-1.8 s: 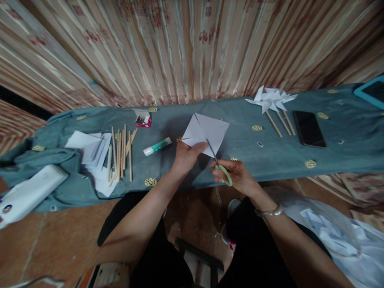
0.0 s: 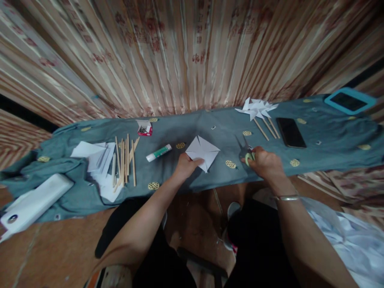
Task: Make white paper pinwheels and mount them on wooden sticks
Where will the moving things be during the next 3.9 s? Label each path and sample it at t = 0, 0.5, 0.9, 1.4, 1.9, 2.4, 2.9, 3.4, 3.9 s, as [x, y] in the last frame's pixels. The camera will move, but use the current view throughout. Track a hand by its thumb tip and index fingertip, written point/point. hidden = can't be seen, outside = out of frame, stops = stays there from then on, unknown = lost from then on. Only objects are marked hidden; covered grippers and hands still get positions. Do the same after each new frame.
white paper square with diagonal cuts: [203, 153] [203, 162] [201, 161] stops
green-handled scissors: [247, 153] [247, 147] [245, 148] [238, 146] stops
green and white glue stick: [159, 152] [159, 152] [157, 154] [160, 153] [185, 151] [204, 150] [210, 149] [216, 148] [214, 148]
white glue stick cap: [150, 158] [150, 158] [148, 159] [151, 159] [173, 159] [181, 159] [173, 162] [167, 165] [167, 165]
left hand: [204, 161]/[203, 156] [195, 166]/[189, 146] [172, 159]/[173, 147] [156, 159]/[156, 154] [183, 159]/[182, 153] [190, 161]/[187, 154] [179, 161]/[182, 153] [208, 181]/[207, 167] [208, 181]/[208, 167]
right hand: [244, 158]/[253, 154] [246, 152]/[256, 148] [243, 148]/[252, 146] [236, 150]/[243, 151] [212, 143]/[213, 140] [207, 146]/[207, 150] [208, 148]/[209, 151] [210, 150]/[215, 152] [208, 154]/[213, 155]

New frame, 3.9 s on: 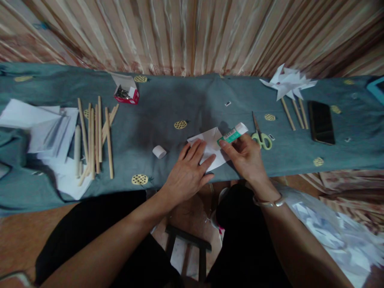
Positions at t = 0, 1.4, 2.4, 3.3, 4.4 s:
green and white glue stick: [232, 135] [217, 138] [221, 143] [225, 141] [223, 139]
right hand: [219, 142]/[226, 144] [208, 147]/[215, 144] [213, 153]/[217, 147] [215, 151]/[219, 147] [212, 149]/[215, 146]

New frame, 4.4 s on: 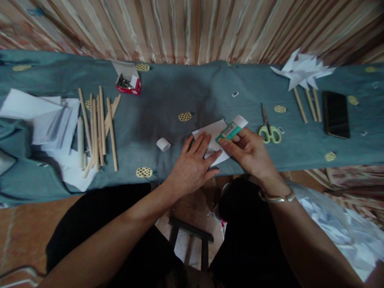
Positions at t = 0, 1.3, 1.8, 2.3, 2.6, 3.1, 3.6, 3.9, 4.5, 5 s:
white paper square with diagonal cuts: [214, 142] [215, 150] [215, 150] [215, 150] [215, 150] [222, 142] [223, 138] [222, 139] [222, 151] [223, 148]
green and white glue stick: [231, 130] [203, 139] [202, 140] [200, 143] [184, 139] [175, 137] stops
white glue stick cap: [163, 145] [178, 141] [181, 144] [182, 147] [166, 149] [161, 143] stops
left hand: [218, 171]/[220, 151] [182, 147]/[183, 135] [184, 150]/[186, 138] [186, 152]/[188, 142] [179, 148]/[179, 140] [204, 164]/[211, 157] [210, 162]/[214, 157] [210, 159]/[214, 156] [208, 173]/[214, 170] [213, 176]/[217, 171]
right hand: [219, 141]/[221, 138] [211, 138]/[211, 135] [209, 142]/[210, 137] [199, 145]/[202, 141] [209, 143]/[209, 132] [222, 166]/[218, 157] [219, 169]/[219, 152] [219, 169]/[220, 152] [226, 174]/[218, 172] [227, 167]/[222, 165]

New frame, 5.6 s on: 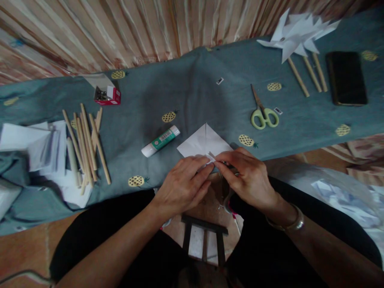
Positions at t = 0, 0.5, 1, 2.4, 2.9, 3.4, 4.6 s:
left hand: [208, 181]/[216, 168] [209, 184]/[216, 170] [208, 182]/[215, 168] [209, 182]/[215, 167] [210, 183]/[214, 167] [208, 182]/[214, 169] [197, 173]/[201, 170]
right hand: [218, 163]/[214, 164] [218, 162]/[214, 165] [218, 162]/[213, 166] [219, 161]/[209, 156] [217, 161]/[205, 157] [212, 155]/[204, 154] [232, 149]/[215, 137]

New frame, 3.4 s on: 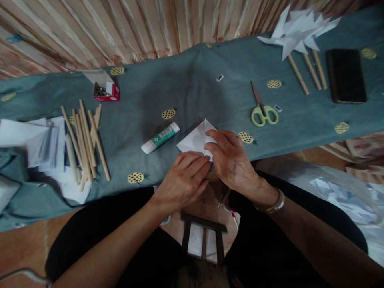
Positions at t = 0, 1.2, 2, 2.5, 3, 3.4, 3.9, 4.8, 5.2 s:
white paper square with diagonal cuts: [203, 143] [204, 147] [196, 149] stops
left hand: [208, 178]/[213, 165] [197, 170]/[200, 167] [183, 168]/[197, 161] [187, 171]/[199, 162] [188, 173]/[202, 164] [190, 173]/[203, 167] [191, 173]/[203, 165] [192, 177]/[201, 169] [189, 172]/[196, 163]
right hand: [212, 151]/[203, 151] [231, 146]/[214, 134] [211, 167]/[205, 169] [205, 157]/[202, 154] [203, 155]/[201, 159] [202, 154]/[202, 163] [203, 154]/[203, 163] [201, 161]/[195, 157] [208, 163]/[194, 155]

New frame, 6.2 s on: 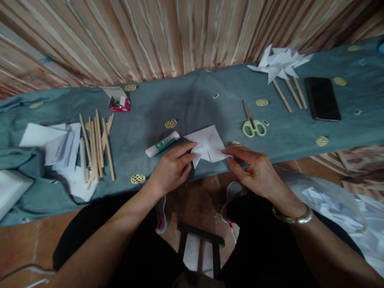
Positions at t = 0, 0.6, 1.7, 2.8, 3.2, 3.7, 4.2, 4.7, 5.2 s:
left hand: [188, 161]/[200, 157] [204, 168]/[207, 155] [204, 177]/[209, 171] [205, 178]/[210, 169] [205, 178]/[211, 169] [206, 177]/[211, 168] [205, 178]/[211, 169] [206, 175]/[211, 167] [207, 174]/[211, 166]
right hand: [230, 160]/[220, 155] [223, 172]/[214, 156] [210, 155]/[205, 157] [210, 156]/[207, 152] [209, 156]/[206, 154] [210, 155]/[207, 154] [209, 159]/[199, 157] [212, 157]/[200, 154] [222, 144]/[214, 138]

